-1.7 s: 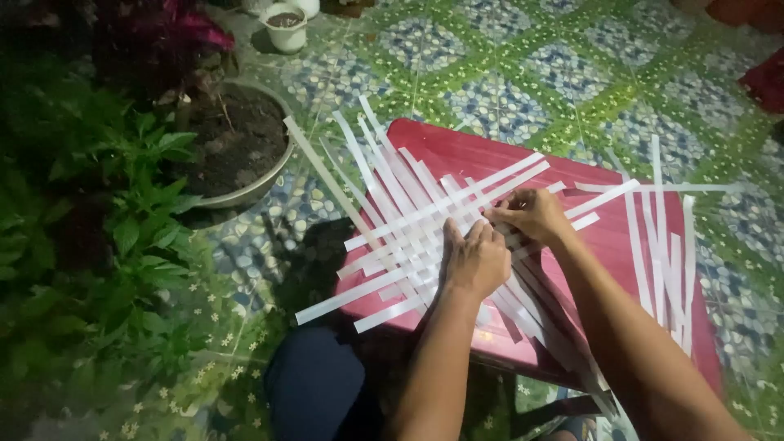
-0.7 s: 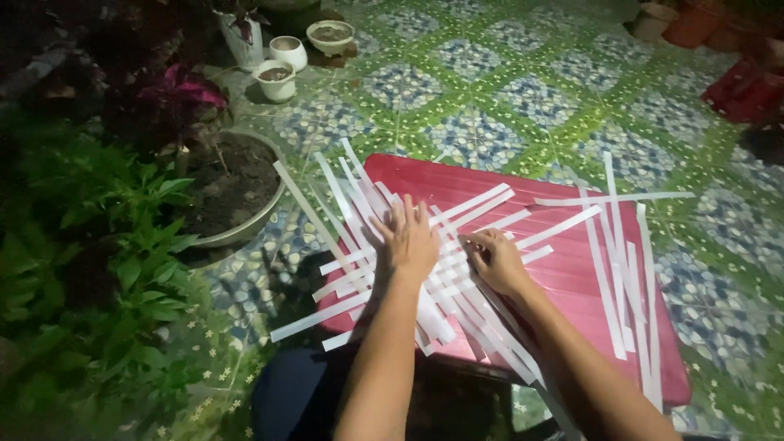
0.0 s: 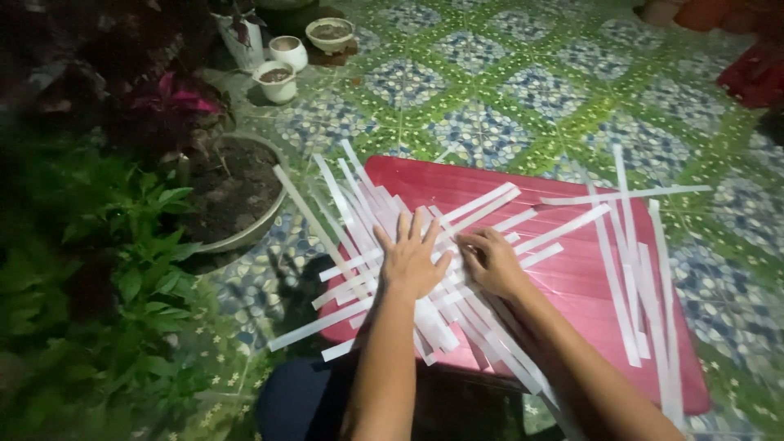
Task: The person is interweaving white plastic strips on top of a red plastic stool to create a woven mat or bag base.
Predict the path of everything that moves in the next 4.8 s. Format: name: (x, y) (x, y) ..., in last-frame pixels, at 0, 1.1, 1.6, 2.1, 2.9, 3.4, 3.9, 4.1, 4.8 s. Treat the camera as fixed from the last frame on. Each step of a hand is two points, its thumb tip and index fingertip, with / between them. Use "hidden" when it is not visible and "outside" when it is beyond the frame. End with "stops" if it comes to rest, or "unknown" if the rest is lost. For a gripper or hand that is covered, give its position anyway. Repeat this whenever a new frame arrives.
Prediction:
left hand: (451, 252)/(438, 221) (453, 252)/(451, 221) (453, 250)/(452, 222) (438, 243)/(450, 226) (422, 231)/(428, 206) (409, 236)/(394, 219) (408, 235)/(399, 229) stops
right hand: (464, 254)/(457, 240) (474, 284)/(466, 259) (461, 267)/(454, 236) (459, 231)/(455, 212) (445, 236)/(438, 219) (410, 236)/(404, 218) (418, 233)/(418, 224) (423, 232)/(418, 224) (425, 235)/(422, 226)

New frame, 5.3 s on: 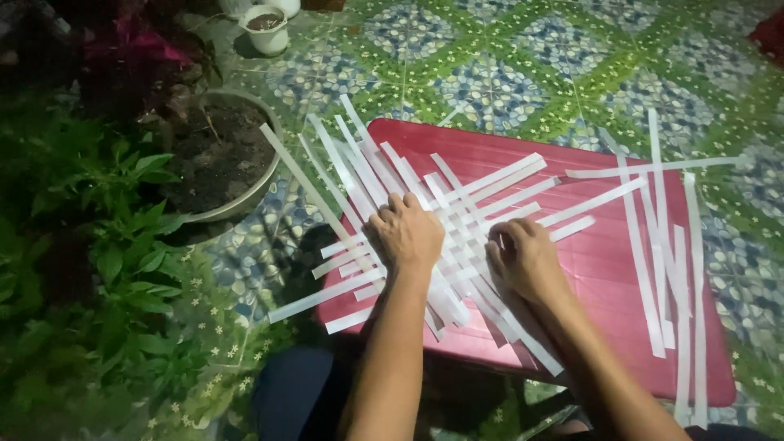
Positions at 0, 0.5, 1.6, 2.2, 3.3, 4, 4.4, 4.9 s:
white plastic strip: hidden hidden hidden hidden (486, 305) (477, 298) (498, 307) (551, 359)
right hand: (492, 248)/(491, 233) (461, 250)/(492, 221) (455, 251)/(484, 232) (508, 236)/(504, 221) (512, 252)/(493, 232) (502, 288)/(493, 268) (515, 302)/(503, 290) (565, 330)/(553, 351)

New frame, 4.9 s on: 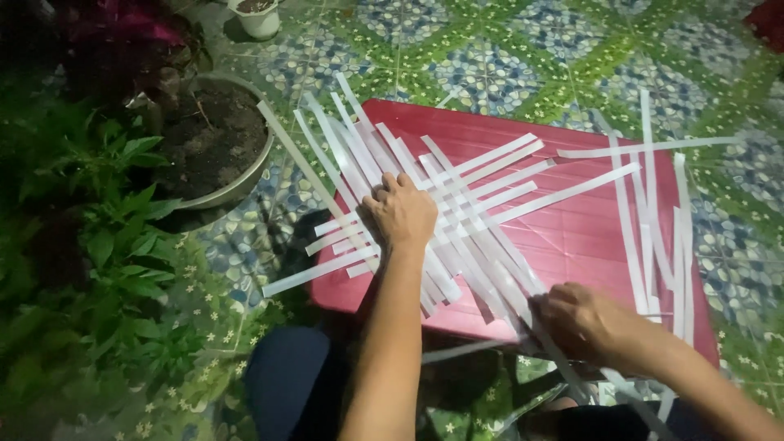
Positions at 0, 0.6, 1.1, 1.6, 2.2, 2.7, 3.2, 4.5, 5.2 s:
woven mat of white plastic strips: (426, 220) (426, 218) (427, 229) (409, 243) (404, 229) (404, 224) (398, 224) stops
white plastic strip: (539, 333) (609, 423) (668, 270) (618, 232) stops
left hand: (418, 192)/(403, 185) (416, 193)/(406, 188) (383, 215)/(384, 213) (353, 286)/(307, 244) (483, 297)/(455, 250) (457, 302)/(465, 253) (458, 298)/(460, 262) (476, 296)/(478, 283) (474, 299)/(482, 285)
right hand: (553, 304)/(541, 325) outside (688, 319)/(697, 301) (592, 259)/(612, 233) (441, 202)/(426, 192) (393, 208)/(382, 194) (393, 208)/(381, 198) (474, 243)/(465, 243) (460, 236)/(457, 230)

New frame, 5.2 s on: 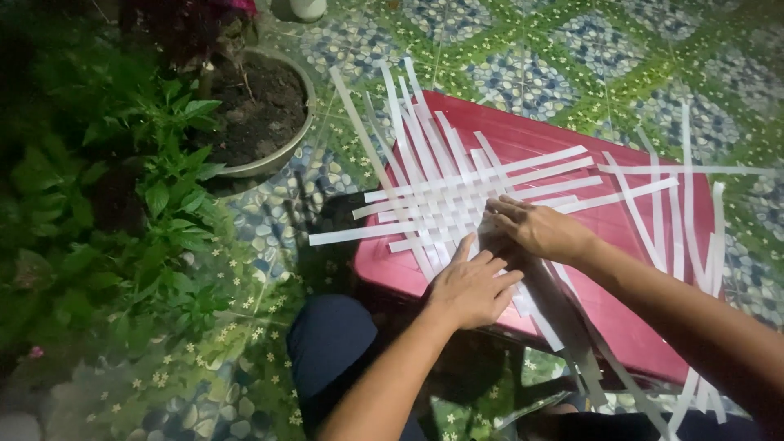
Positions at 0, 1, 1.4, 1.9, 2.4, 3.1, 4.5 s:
woven mat of white plastic strips: (447, 208) (440, 206) (437, 205) (438, 204) (438, 205) (440, 208) (430, 205)
left hand: (510, 289)/(516, 278) (511, 292)/(507, 285) (506, 296)/(497, 289) (498, 304)/(485, 302) (494, 308)/(480, 302) (498, 305)/(483, 303) (509, 297)/(496, 290)
right hand: (505, 228)/(501, 223) (489, 217)/(477, 204) (485, 211)/(470, 210) (450, 213)/(440, 207) (456, 212)/(447, 205) (465, 230)/(453, 221) (479, 227)/(464, 222)

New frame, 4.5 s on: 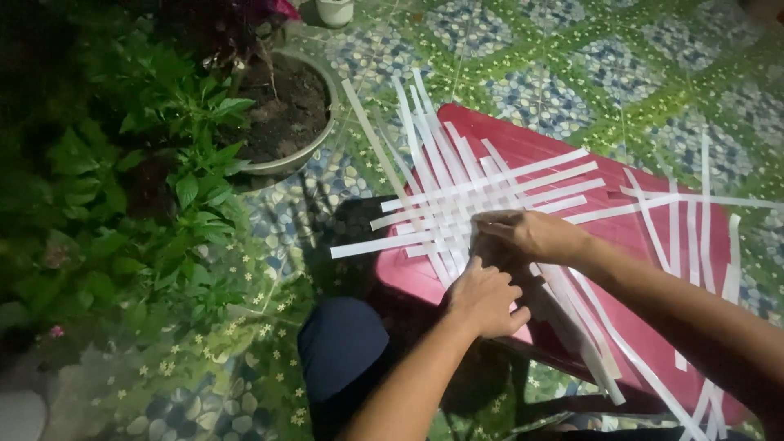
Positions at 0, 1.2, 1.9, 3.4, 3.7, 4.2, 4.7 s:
left hand: (527, 310)/(513, 303) (539, 310)/(552, 279) (538, 311)/(548, 282) (528, 313)/(516, 295) (524, 316)/(510, 301) (509, 321)/(490, 311) (515, 316)/(492, 318)
right hand: (500, 239)/(485, 234) (542, 233)/(534, 226) (539, 228)/(531, 221) (490, 188)/(486, 177) (483, 196)/(483, 180) (460, 199)/(457, 191) (470, 202)/(461, 185)

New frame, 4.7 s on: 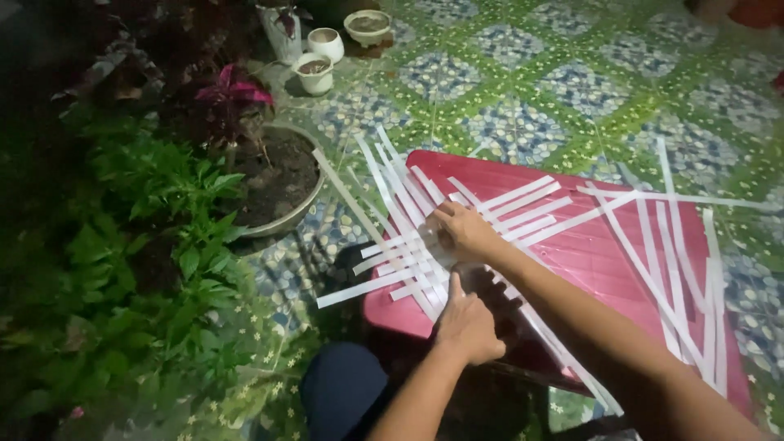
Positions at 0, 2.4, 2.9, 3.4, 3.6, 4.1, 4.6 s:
white plastic strip: (676, 220) (676, 220) (756, 243) outside (753, 358) outside outside
right hand: (444, 238)/(432, 224) (653, 236)/(648, 213) (733, 240)/(744, 211) (712, 280)/(691, 268) (643, 301)/(629, 292) (668, 337)/(653, 321) outside/(757, 438)

